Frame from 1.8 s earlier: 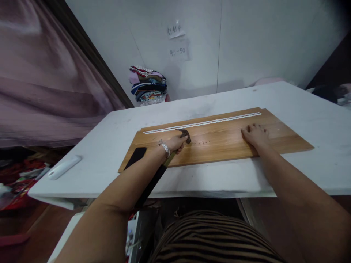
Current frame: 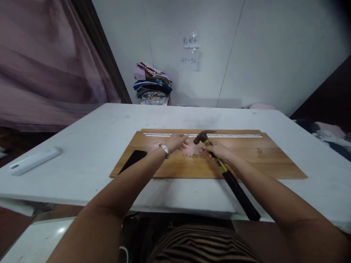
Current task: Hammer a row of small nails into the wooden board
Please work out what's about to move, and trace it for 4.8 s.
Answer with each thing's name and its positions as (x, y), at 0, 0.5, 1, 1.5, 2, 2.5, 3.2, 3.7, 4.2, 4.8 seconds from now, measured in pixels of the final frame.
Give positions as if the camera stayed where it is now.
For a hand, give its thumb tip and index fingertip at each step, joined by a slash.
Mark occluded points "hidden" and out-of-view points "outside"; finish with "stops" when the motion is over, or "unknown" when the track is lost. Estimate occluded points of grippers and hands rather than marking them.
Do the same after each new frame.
claw hammer with yellow and black handle: (219, 162) (220, 161) (209, 149) (207, 150) (206, 149) stops
left hand: (190, 135)/(189, 140) (183, 145)/(184, 144) (183, 143)/(182, 140) stops

